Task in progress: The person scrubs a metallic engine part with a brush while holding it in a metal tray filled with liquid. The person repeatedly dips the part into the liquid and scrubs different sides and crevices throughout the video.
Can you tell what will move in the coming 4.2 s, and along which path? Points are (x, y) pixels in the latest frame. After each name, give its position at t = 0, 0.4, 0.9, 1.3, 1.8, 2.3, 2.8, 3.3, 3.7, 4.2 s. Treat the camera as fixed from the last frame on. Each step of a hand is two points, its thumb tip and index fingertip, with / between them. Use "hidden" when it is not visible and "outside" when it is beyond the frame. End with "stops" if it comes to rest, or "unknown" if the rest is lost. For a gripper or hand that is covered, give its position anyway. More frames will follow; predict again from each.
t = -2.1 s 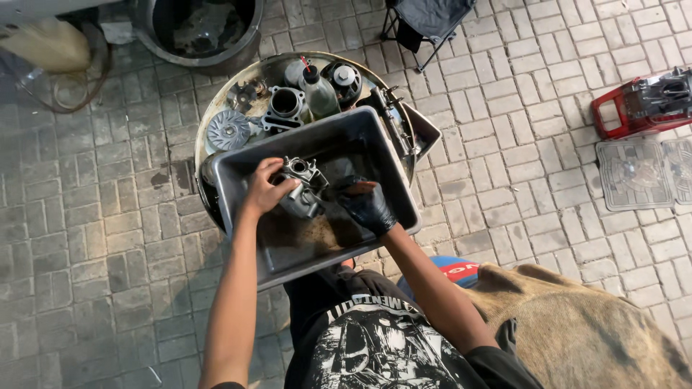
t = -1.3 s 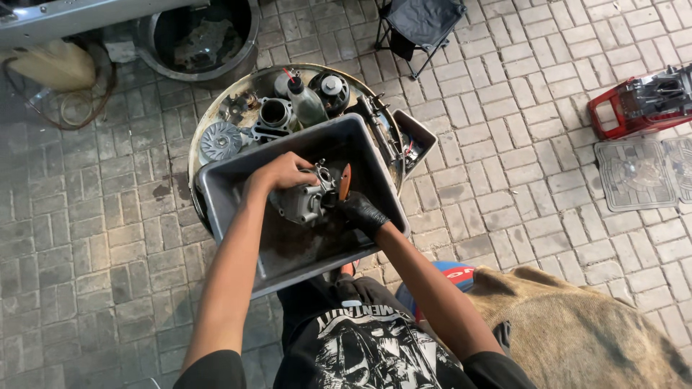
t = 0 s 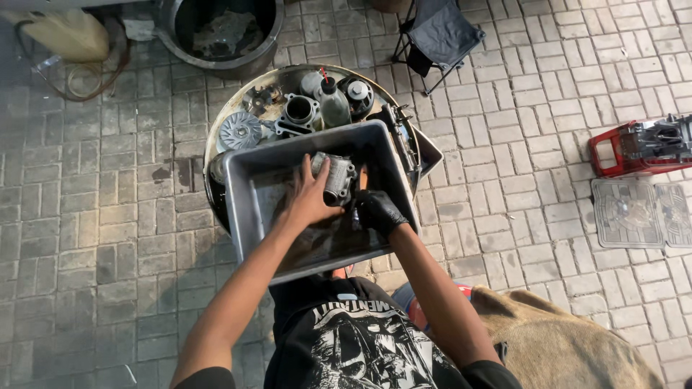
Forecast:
silver metal engine cylinder head: (333, 179) (336, 180) (319, 183) (304, 191) (309, 182) (306, 185) (311, 181) stops
brush with brown wooden handle: (361, 189) (388, 170) (391, 168) (365, 166) (368, 163) (363, 161) (346, 196) (347, 187) (338, 190) (344, 182)
left hand: (343, 212)/(327, 162) (350, 205)/(330, 158) (315, 214)/(315, 162) (303, 209)/(303, 165) (309, 197)/(307, 159) (302, 205)/(302, 164) (307, 204)/(308, 163) stops
right hand: (357, 197)/(355, 203) (375, 178)/(375, 179) (372, 171)/(374, 173) (356, 162)/(362, 161) (363, 161)/(365, 172) (357, 158)/(359, 162) (329, 196)/(331, 188) (328, 189)/(331, 184) (324, 192)/(324, 186) (327, 186)/(328, 182)

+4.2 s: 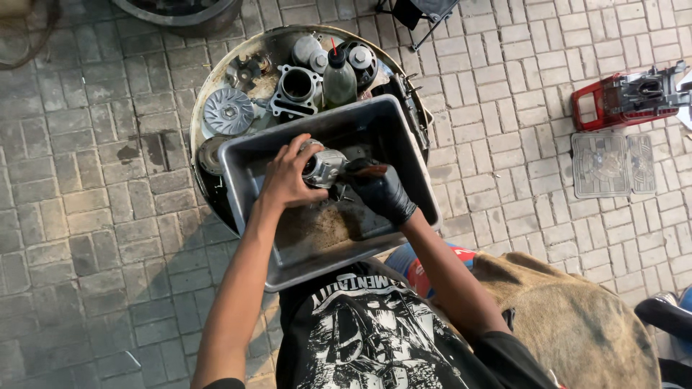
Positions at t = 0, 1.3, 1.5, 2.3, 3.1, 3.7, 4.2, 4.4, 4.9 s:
brush with brown wooden handle: (363, 173) (376, 174) (373, 148) (376, 160) (366, 174) (362, 201) (379, 190) (381, 182) (385, 176)
right hand: (344, 178)/(346, 173) (362, 174)/(362, 170) (358, 148)/(359, 138) (351, 173)/(356, 166) (351, 178)/(352, 175) (344, 201)/(345, 197) (359, 188)/(361, 186) (362, 184)/(366, 180) (360, 179)/(366, 172)

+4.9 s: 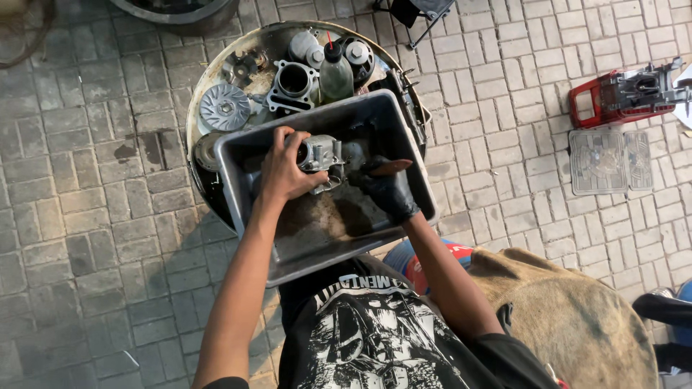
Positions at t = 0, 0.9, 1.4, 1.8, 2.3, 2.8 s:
silver metal engine cylinder head: (321, 161) (300, 167) (295, 167) (302, 165) stops
brush with brown wooden handle: (382, 170) (352, 127) (344, 142) (366, 142) (370, 140) (368, 149)
left hand: (327, 177)/(307, 139) (308, 177)/(285, 146) (295, 176)/(277, 145) (302, 177)/(284, 141) stops
right hand: (356, 174)/(363, 166) (353, 117)/(354, 122) (332, 163)/(333, 155) (350, 150)/(356, 143) stops

